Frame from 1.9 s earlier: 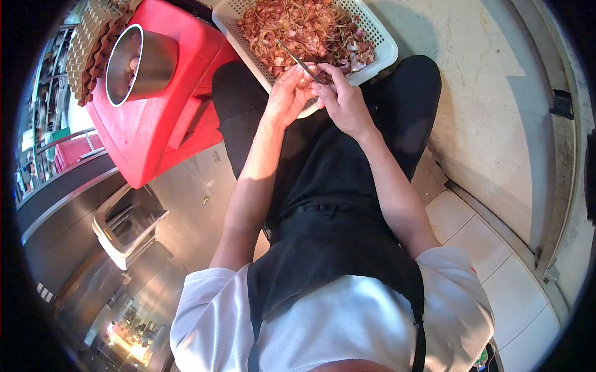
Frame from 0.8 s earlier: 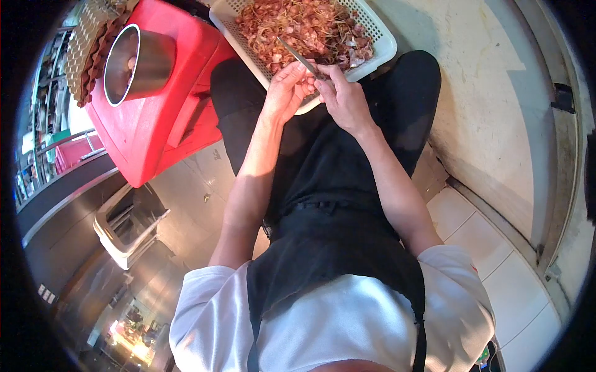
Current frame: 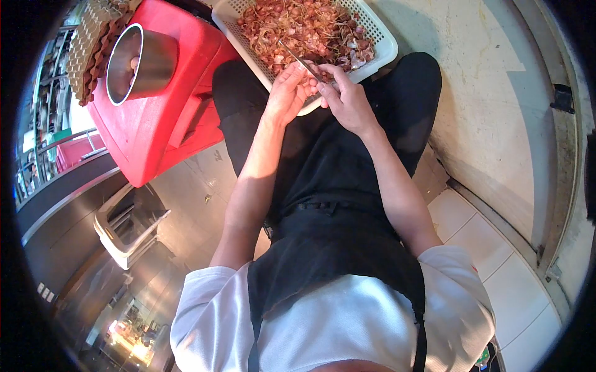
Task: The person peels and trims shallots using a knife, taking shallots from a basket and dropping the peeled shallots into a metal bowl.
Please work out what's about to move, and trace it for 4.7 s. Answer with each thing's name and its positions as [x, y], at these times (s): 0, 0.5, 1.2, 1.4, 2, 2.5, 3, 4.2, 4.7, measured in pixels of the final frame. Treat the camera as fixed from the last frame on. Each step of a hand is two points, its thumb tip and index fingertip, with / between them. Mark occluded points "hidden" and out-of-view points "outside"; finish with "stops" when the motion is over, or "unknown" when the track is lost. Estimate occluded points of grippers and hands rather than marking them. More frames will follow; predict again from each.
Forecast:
small paring knife: [310, 70] [318, 68] [320, 68] [313, 70] [327, 69] [313, 70] [325, 66] [312, 69] [336, 69]
right hand: [320, 84]/[322, 70] [325, 80]/[321, 74] [329, 82]/[329, 71] [323, 84]/[324, 71] [332, 77]/[334, 61] [323, 86]/[325, 71] [330, 79]/[330, 71] [324, 85]/[322, 71] [337, 76]/[334, 65]

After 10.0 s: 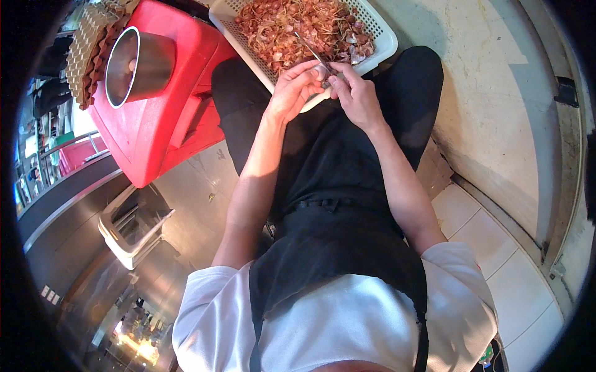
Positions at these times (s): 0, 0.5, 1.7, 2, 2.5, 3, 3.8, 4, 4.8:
small paring knife: [323, 63] [317, 62] [321, 62] [337, 63] [319, 68] [318, 72] [322, 63] [331, 60] [326, 64]
right hand: [335, 78]/[331, 67] [330, 78]/[331, 65] [330, 77]/[327, 67] [342, 73]/[341, 64] [328, 82]/[330, 64] [323, 86]/[328, 66] [330, 79]/[332, 68] stops

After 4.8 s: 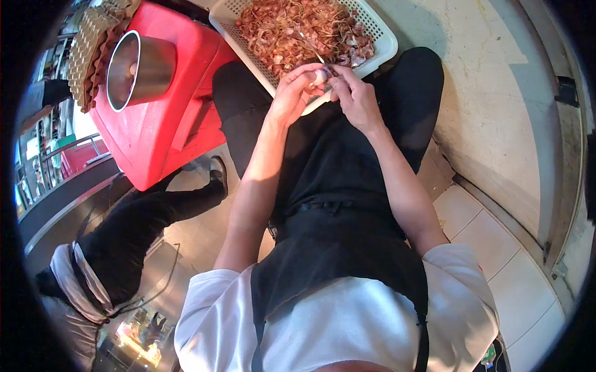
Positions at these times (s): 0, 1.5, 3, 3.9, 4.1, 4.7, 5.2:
small paring knife: [326, 66] [319, 70] [342, 66] [334, 64] [325, 65] [319, 65] [327, 63]
pale purple shallot: [319, 76] [320, 72] [310, 71] [304, 74] [311, 70] [316, 70] [319, 70]
left hand: [312, 74]/[321, 67] [314, 74]/[319, 64] [312, 72]/[315, 65] [302, 67]/[307, 64] [309, 69]/[314, 60] [313, 72]/[315, 62] [315, 74]/[318, 62]

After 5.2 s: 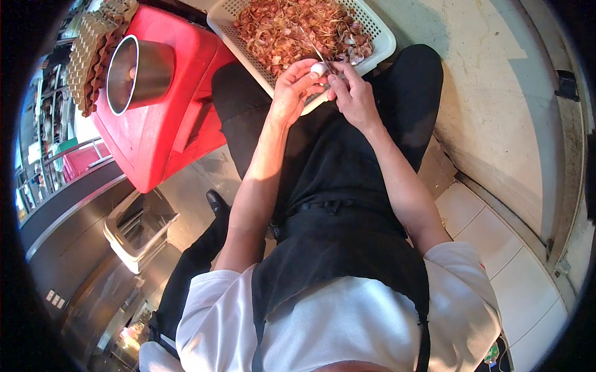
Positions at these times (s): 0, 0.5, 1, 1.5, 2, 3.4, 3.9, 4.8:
small paring knife: [325, 62] [330, 60] [331, 60] [347, 54] [318, 64] [358, 47] [373, 50] [378, 47]
pale purple shallot: [318, 70] [318, 75] [314, 75] [314, 74] [317, 72] [295, 64] hidden hidden
left hand: [313, 73]/[316, 62] [315, 73]/[319, 65] [315, 75]/[317, 63] [313, 76]/[315, 65] [310, 72]/[316, 63] [290, 62]/[298, 57] [113, 70]/[101, 72] [295, 55]/[295, 55]
right hand: [331, 79]/[331, 67] [334, 75]/[335, 65] [335, 74]/[336, 61] [346, 69]/[349, 58] [329, 81]/[328, 68] [338, 60]/[353, 45] [360, 56]/[369, 46] [365, 50]/[364, 45]

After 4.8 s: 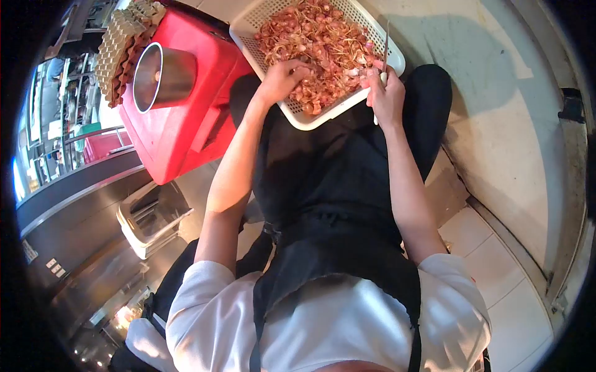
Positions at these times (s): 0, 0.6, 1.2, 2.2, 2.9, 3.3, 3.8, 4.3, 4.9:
small paring knife: [385, 67] [385, 65] [384, 67] [328, 79] [322, 82] stops
left hand: [306, 72]/[307, 72] [301, 64]/[306, 65] [313, 93]/[312, 85] [313, 79]/[318, 68] [315, 82]/[319, 73] [316, 83]/[317, 72] stops
right hand: [371, 70]/[371, 65] [371, 71]/[372, 66] [371, 70]/[372, 66] [333, 93]/[339, 77] [327, 95]/[331, 84] [327, 95]/[328, 83] [327, 95]/[327, 83] [326, 96]/[327, 83] [325, 91]/[322, 84]

